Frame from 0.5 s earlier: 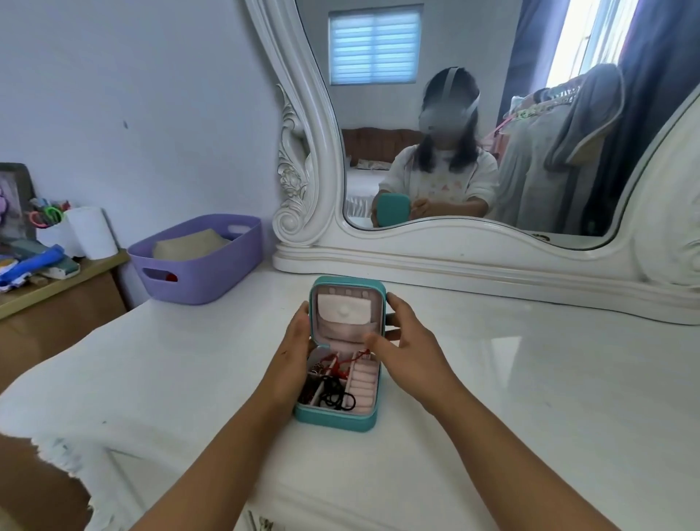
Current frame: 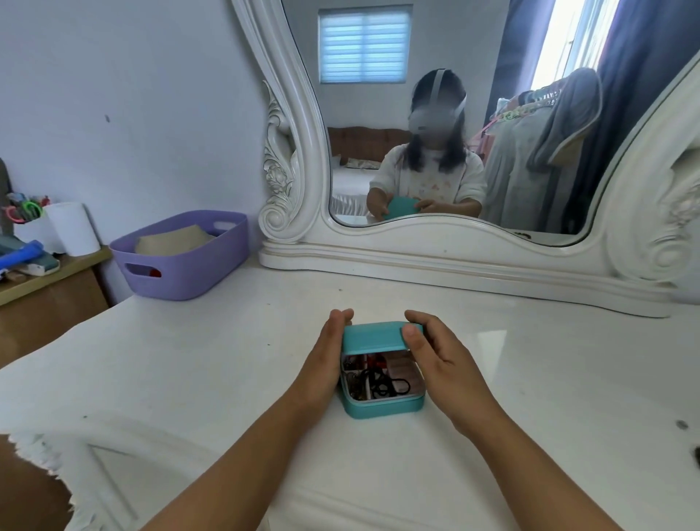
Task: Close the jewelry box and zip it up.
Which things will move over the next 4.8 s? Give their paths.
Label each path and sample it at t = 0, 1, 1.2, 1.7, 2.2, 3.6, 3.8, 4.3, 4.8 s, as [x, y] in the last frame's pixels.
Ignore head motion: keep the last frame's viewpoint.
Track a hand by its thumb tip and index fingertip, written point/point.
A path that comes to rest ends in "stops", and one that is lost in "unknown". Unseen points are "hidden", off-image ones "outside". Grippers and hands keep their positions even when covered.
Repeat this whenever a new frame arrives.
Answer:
teal zippered jewelry box: [381, 370] [478, 401] [479, 402] [478, 405] [469, 424] [468, 388] [463, 381] [469, 372] [470, 372]
left hand: [341, 306]/[360, 306] [481, 397]/[453, 342] [483, 409]/[458, 343] [472, 448]/[468, 355] [451, 457]/[480, 374] [467, 445]/[466, 356] [459, 415]/[477, 362] [468, 394]/[461, 387] [471, 398]/[465, 379]
right hand: [405, 322]/[401, 309] [514, 418]/[497, 377] [511, 421]/[494, 382] [519, 364]/[500, 347] [505, 399]/[483, 396] [495, 436]/[485, 325] [476, 432]/[470, 337] [469, 409]/[480, 332] [467, 407]/[483, 331]

